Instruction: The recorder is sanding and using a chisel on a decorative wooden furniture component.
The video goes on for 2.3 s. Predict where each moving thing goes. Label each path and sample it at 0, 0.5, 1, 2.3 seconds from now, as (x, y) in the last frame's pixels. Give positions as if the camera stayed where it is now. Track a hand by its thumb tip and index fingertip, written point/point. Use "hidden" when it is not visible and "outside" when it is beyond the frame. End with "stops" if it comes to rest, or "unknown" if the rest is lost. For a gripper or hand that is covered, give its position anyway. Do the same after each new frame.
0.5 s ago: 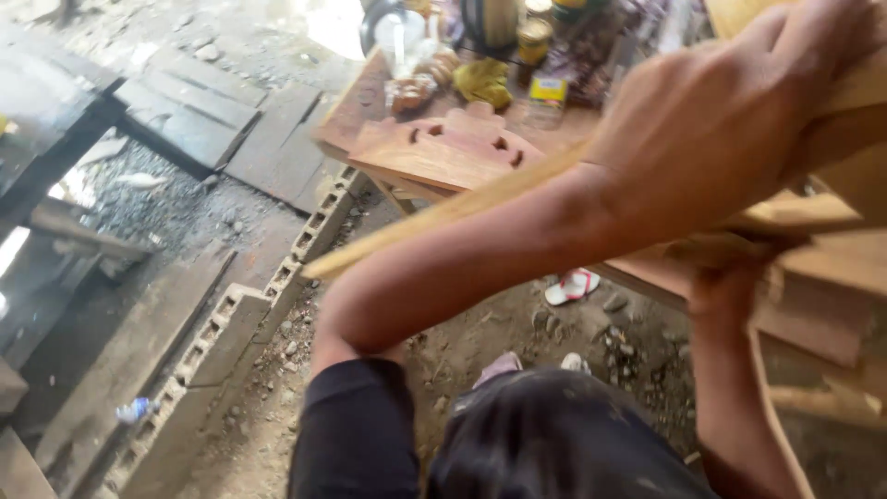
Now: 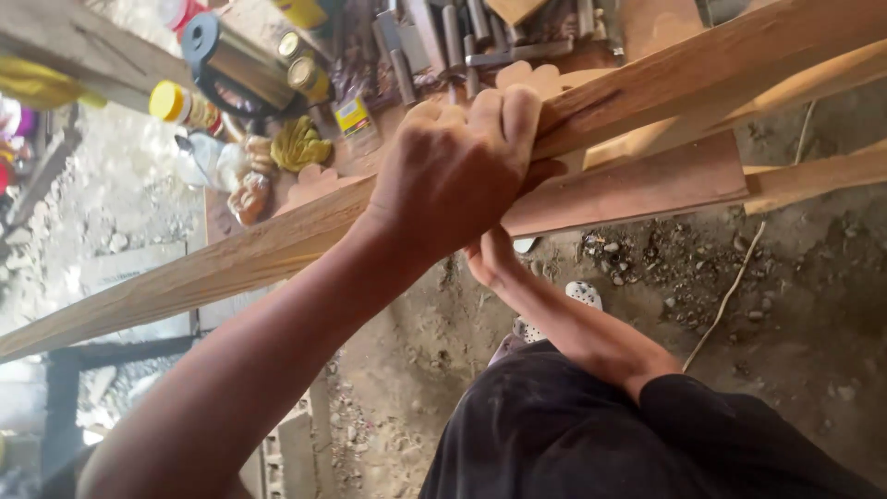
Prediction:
long wooden panel with decorative cutouts: (534, 146) (612, 139) (598, 186) (543, 323)
folded piece of sandpaper: (483, 218) (496, 211) (479, 253) (676, 321)
left hand: (544, 141)/(495, 120) (597, 136)/(547, 96) (617, 149)/(572, 99) (556, 271)/(517, 194)
right hand: (475, 208)/(462, 210) (529, 196)/(498, 189) (523, 226)/(484, 231) (690, 291)/(690, 281)

